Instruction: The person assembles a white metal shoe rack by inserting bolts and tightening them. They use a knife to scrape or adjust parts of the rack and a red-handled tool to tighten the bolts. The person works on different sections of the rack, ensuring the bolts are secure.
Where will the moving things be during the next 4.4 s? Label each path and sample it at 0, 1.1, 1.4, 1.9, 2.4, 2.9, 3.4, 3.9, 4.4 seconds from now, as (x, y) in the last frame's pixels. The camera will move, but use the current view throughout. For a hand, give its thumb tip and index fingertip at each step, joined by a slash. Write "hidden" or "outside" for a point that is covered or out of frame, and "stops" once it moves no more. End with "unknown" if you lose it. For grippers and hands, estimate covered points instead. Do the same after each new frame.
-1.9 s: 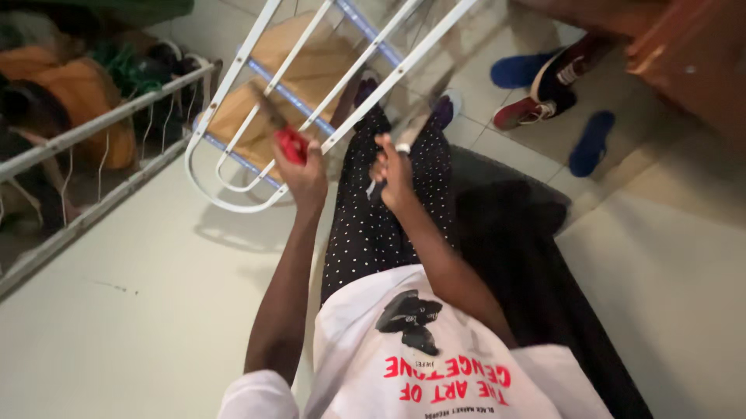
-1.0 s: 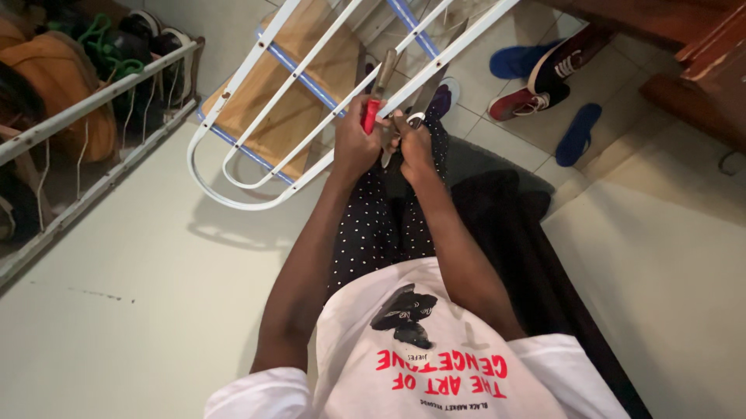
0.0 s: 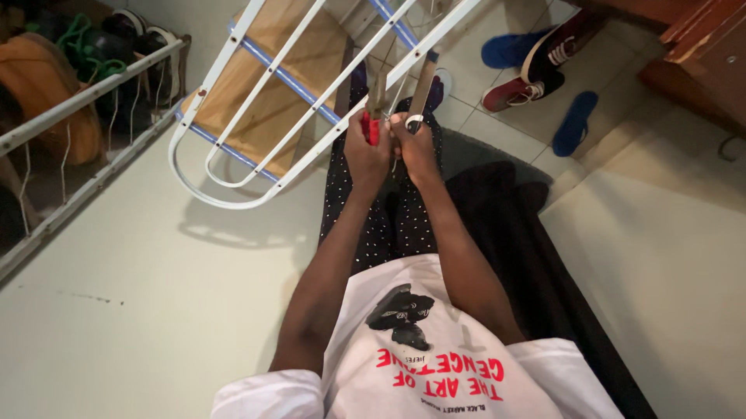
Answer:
red-handled pliers: (373, 114) (367, 146) (428, 147) (421, 142) (420, 135) (422, 135) (421, 149) (449, 148) outside
kitchen knife with black and white handle: (417, 107) (744, 175) outside outside outside outside outside outside outside
left hand: (386, 125)/(368, 110) (398, 150)/(384, 142) (472, 152)/(456, 145) (468, 147)/(456, 140) (465, 143)/(455, 137) (467, 145)/(458, 136) (460, 151)/(450, 143) (485, 161)/(472, 139) outside
right hand: (394, 116)/(390, 128) (607, 157)/(598, 162) (712, 118)/(699, 122) outside outside outside unknown

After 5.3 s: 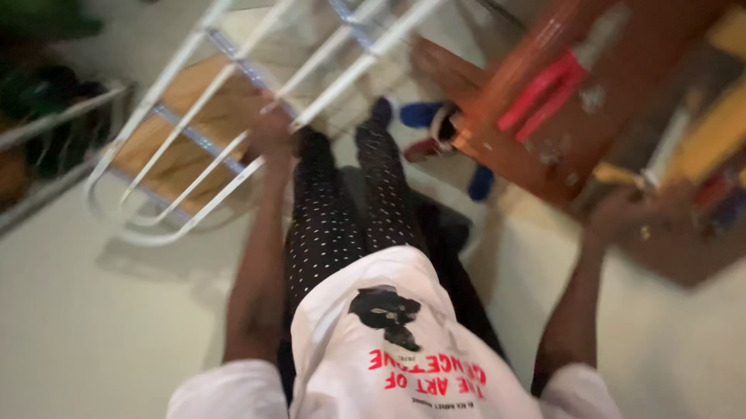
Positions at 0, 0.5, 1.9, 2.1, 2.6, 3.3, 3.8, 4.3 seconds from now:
small dark-handled screwdriver: (582, 174) (582, 174) (622, 194) (485, 154) (210, 73) hidden hidden hidden
white metal shoe rack with blue crossbars: (256, 81) (281, 84) (293, 87) (293, 87) (243, 74) (244, 67) (244, 65) (255, 76)
left hand: (270, 94)/(258, 98) (252, 76)/(241, 65) (532, 200)/(528, 188) (392, 176)/(392, 176) (233, 94)/(223, 93) (226, 89)/(215, 71) (220, 78)/(213, 70) (221, 86)/(218, 62)
right hand: (645, 185)/(693, 181) (561, 186)/(581, 178) (562, 213)/(557, 210) (397, 190)/(394, 186) (235, 78)/(219, 80) (237, 69)/(226, 71) (234, 68)/(221, 67) (241, 72)/(231, 74)

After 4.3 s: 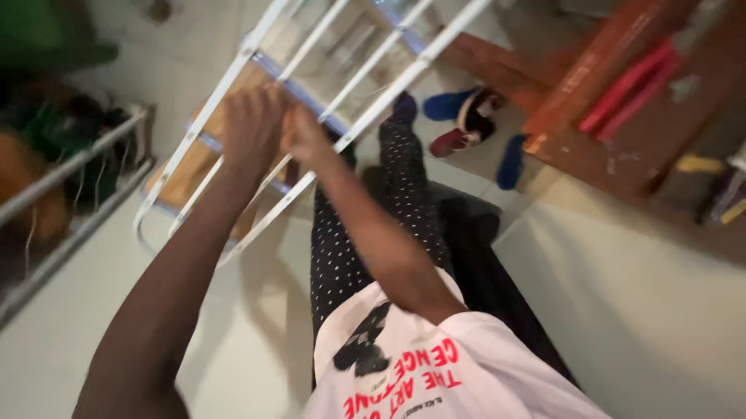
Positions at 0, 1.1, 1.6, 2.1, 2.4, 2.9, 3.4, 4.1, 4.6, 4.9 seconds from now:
small dark-handled screwdriver: hidden hidden hidden hidden (308, 173) (307, 172) (419, 194) (684, 247) (707, 213) (695, 212)
white metal shoe rack with blue crossbars: (303, 99) (315, 112) (319, 104) (322, 106) (317, 107) (315, 108) (331, 98) stops
left hand: (269, 112)/(266, 87) (285, 114)/(278, 119) (287, 120)/(278, 121) (289, 109)/(280, 127) (266, 92)/(263, 97) (292, 103)/(286, 96) (409, 191)/(406, 183) (558, 223)/(558, 207) (626, 198)/(655, 191) (625, 184)/(638, 180)
right hand: (284, 89)/(274, 90) (288, 102)/(279, 105) (296, 102)/(285, 111) (294, 95)/(283, 109) (297, 100)/(299, 122) (296, 117)/(308, 144) (428, 192)/(421, 196) (678, 231)/(670, 228) (700, 203)/(696, 201) (684, 201)/(682, 197)

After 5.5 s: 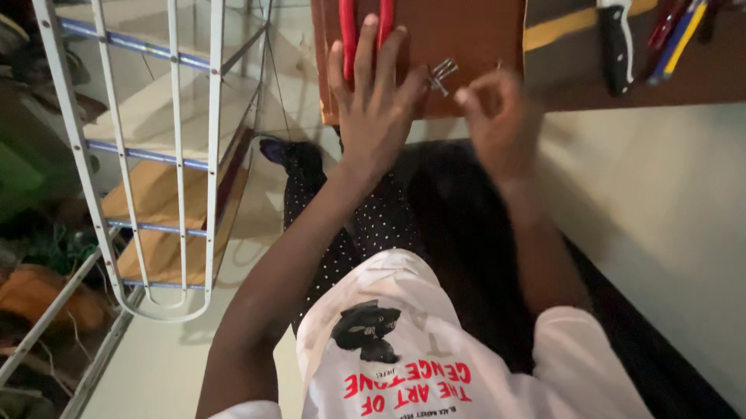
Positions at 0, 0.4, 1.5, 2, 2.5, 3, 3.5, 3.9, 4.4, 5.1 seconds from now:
kitchen knife with black and white handle: (614, 23) (614, 23) (614, 23) (614, 23) (614, 23) (614, 23) (614, 23) (614, 23) outside (663, 26)
small dark-handled screwdriver: (478, 94) (476, 107) (70, 157) hidden hidden hidden hidden (368, 82) (374, 69) (374, 69)
white metal shoe rack with blue crossbars: (149, 155) (149, 155) (149, 143) (147, 150) (147, 153) (161, 156) (146, 132) stops
left hand: (419, 77)/(417, 69) (418, 89)/(404, 61) (103, 171)/(80, 168) (103, 175)/(80, 171) (86, 172)/(62, 155) (99, 170)/(109, 179) (138, 197)/(165, 206) (361, 110)/(340, 117) (383, 102)/(355, 107) (348, 141)/(329, 155)
right hand: (461, 90)/(472, 87) (451, 95)/(460, 94) (71, 164)/(49, 165) (75, 162)/(53, 164) (75, 156)/(53, 156) (108, 163)/(99, 169) (129, 168)/(132, 175) (562, 23)/(593, 8) (578, 6)/outside (622, 17)/(617, 10)

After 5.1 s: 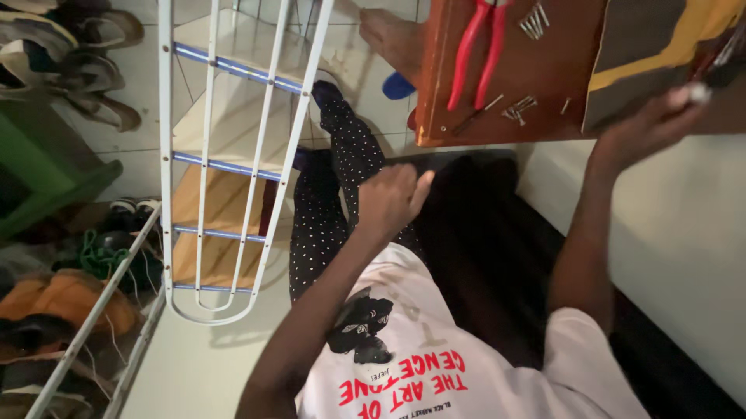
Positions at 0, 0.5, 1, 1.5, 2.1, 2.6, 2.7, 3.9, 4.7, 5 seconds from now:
kitchen knife with black and white handle: (703, 87) (198, 224) (133, 270) (131, 264) (117, 266) (63, 262) (51, 258) (77, 239) (90, 250) (85, 267)
white metal shoe rack with blue crossbars: (230, 140) (230, 140) (215, 157) (221, 157) (218, 166) (213, 167) stops
left hand: (434, 173)/(411, 184) (247, 292)/(252, 292) (175, 314)/(172, 313) (168, 307)/(171, 308) (153, 308)/(155, 312) (84, 327)/(53, 302) (75, 319)/(40, 302) (87, 286)/(81, 288) (124, 280)/(130, 284) (93, 283)/(55, 298)
right hand: (691, 87)/(681, 78) (219, 250)/(219, 245) (145, 182)/(142, 182) (158, 176)/(154, 176) (153, 177)/(148, 180) (147, 163)/(159, 173) (174, 169)/(168, 181) (108, 240)/(93, 263) (109, 303)/(89, 279) (87, 300)/(51, 299)

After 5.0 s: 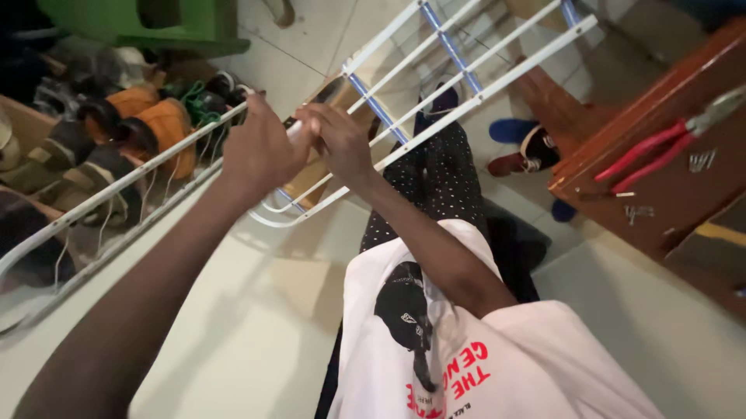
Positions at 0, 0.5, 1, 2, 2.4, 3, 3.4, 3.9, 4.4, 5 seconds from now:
kitchen knife with black and white handle: (319, 102) (313, 121) (308, 120) (318, 124) (327, 117) (316, 125) (330, 115) (323, 120) (318, 122) (325, 119)
left hand: (304, 118)/(265, 106) (314, 146)/(291, 126) (308, 156)/(297, 133) (310, 152)/(278, 145) (307, 142)/(287, 144) (310, 144)/(286, 133) (302, 140)/(278, 128) (309, 151)/(285, 136) (302, 141)/(283, 129) (306, 134)/(285, 137)
right hand: (304, 127)/(298, 107) (306, 128)/(291, 107) (296, 127)/(280, 106) (302, 139)/(292, 123) (304, 137)/(293, 120) (300, 143)/(292, 112) (297, 133)/(286, 116) (304, 137)/(289, 112) (303, 132)/(289, 109) (302, 140)/(294, 118)

